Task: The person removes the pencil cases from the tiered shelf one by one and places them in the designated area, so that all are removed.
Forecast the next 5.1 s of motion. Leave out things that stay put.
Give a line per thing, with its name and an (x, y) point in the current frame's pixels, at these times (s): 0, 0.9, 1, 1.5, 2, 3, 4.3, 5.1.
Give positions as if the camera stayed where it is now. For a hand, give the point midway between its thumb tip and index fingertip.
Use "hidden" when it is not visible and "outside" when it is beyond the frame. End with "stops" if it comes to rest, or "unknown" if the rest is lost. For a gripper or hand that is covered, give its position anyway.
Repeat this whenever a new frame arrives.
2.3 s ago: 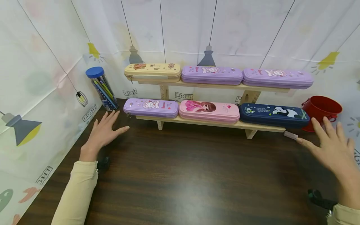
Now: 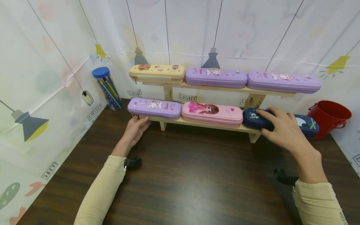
navy panda pencil case: (281, 122) (294, 133) (298, 136) (328, 151) (343, 164) (358, 185) outside outside
right hand: (262, 120) (272, 129) (276, 130) (303, 139) (327, 145) (344, 158) (301, 135) (258, 122)

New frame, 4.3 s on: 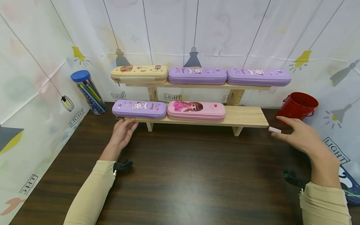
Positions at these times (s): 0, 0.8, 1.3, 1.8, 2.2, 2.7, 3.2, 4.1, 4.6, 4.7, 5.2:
pink pencil case with girl picture: (196, 110) (196, 110) (196, 110) (196, 110) (197, 111) (198, 111) (203, 117) (214, 128) (228, 135) (231, 135) (245, 145)
right hand: (277, 125) (239, 116) (215, 112) (190, 113) (185, 112) (188, 112) (192, 117) (201, 127) (215, 130) (218, 131) (231, 135)

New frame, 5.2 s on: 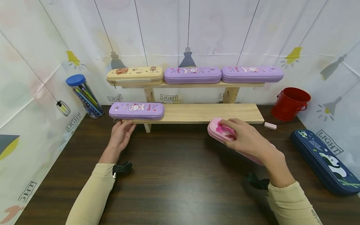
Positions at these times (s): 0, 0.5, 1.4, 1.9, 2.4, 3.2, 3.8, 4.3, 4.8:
pink pencil case with girl picture: (242, 141) (259, 151) (294, 160) (299, 160) stops
right hand: (228, 132) (246, 137) (281, 142) (287, 143) (285, 141) (253, 126) (227, 124) (200, 119) (181, 117)

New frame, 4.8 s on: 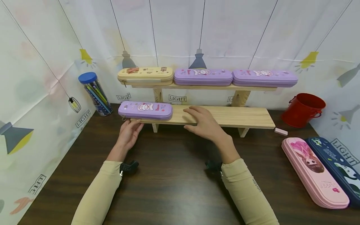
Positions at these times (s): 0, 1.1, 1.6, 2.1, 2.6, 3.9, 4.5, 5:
purple cartoon pencil case: (145, 109) (146, 109) (158, 112) (167, 116) (177, 122) (214, 143) (235, 152) (251, 160)
right hand: (190, 118) (162, 116) (171, 118) (177, 119) (187, 122) (219, 142) (236, 151) (248, 156)

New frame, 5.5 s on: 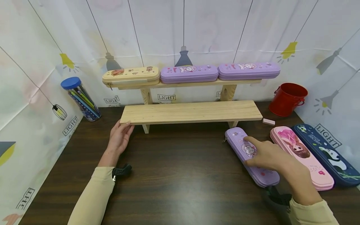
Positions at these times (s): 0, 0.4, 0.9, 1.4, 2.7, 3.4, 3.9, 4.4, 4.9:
purple cartoon pencil case: (250, 155) (262, 157) (272, 158) (273, 158) (264, 157) stops
purple cartoon pencil case: (249, 70) (249, 70) (249, 70) (249, 70) (249, 70) (249, 70) (252, 73) (254, 76) (255, 82)
right hand: (248, 150) (259, 151) (267, 151) (268, 151) (230, 106) (241, 72) (243, 72) (245, 76) (247, 80)

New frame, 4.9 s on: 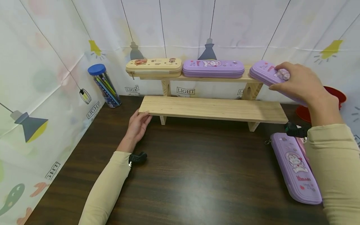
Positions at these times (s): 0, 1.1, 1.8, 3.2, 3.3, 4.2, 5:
purple cartoon pencil case: (286, 82) (272, 107) (252, 123) (237, 155) (237, 156) (253, 159) (266, 161)
right hand: (276, 79) (270, 96) (248, 111) (229, 144) (230, 145) (248, 147) (262, 148)

